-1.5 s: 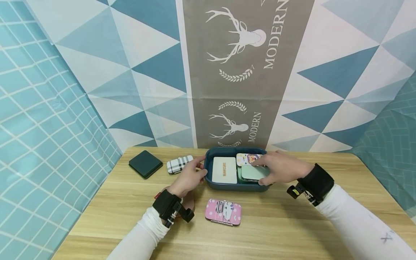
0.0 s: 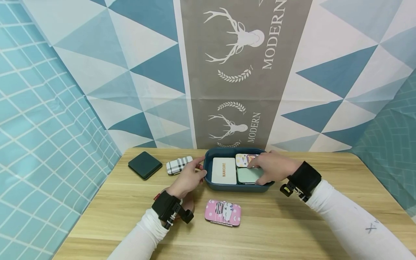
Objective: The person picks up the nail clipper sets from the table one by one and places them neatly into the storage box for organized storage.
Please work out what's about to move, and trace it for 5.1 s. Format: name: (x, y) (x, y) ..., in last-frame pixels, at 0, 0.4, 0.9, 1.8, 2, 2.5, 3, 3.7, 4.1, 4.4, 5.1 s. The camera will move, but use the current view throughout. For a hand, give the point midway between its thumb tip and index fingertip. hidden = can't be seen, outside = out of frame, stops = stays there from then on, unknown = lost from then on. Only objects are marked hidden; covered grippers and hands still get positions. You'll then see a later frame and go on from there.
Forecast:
right hand: (249, 177) (248, 177) (248, 179) (250, 178) (250, 178) (251, 177) (255, 168) (269, 163) (274, 162) stops

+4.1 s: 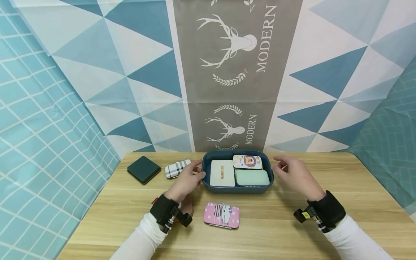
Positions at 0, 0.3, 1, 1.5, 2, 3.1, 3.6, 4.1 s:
brown square manicure case: (185, 205) (185, 205) (185, 205) (185, 205) (185, 205) (185, 205) (185, 205) (173, 203)
left hand: (199, 167) (199, 166) (197, 162) (198, 163) (189, 167) (173, 187) (174, 197) (175, 203)

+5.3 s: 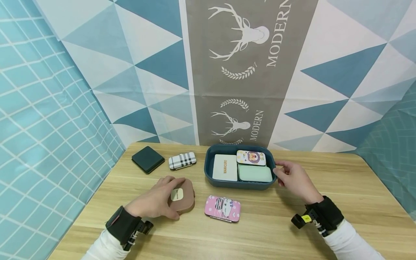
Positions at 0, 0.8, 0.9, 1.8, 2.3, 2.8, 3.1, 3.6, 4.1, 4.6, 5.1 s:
brown square manicure case: (179, 195) (179, 195) (179, 195) (179, 189) (183, 180) (191, 173) (198, 169) (209, 163) (215, 161) (220, 160) (223, 161)
left hand: (177, 199) (178, 198) (178, 198) (176, 191) (180, 183) (190, 175) (197, 172) (207, 165) (213, 163) (218, 162) (221, 162)

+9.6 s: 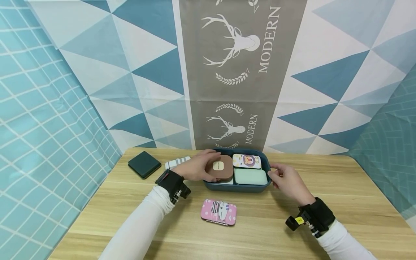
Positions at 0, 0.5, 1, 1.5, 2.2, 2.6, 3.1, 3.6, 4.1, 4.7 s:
left hand: (215, 168) (209, 164) (198, 160) (189, 158) (172, 155) (162, 155) (153, 156) (147, 158) (144, 161) (143, 163)

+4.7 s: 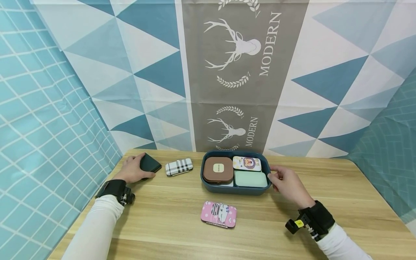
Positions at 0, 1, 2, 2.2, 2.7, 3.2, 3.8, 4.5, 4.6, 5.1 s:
dark green square case: (148, 165) (148, 164) (156, 157) (158, 156) (166, 153) (174, 152) (183, 150) (196, 150) (198, 151) (209, 153)
left hand: (144, 164) (143, 164) (151, 158) (154, 157) (161, 154) (170, 152) (178, 151) (191, 151) (193, 152) (204, 153)

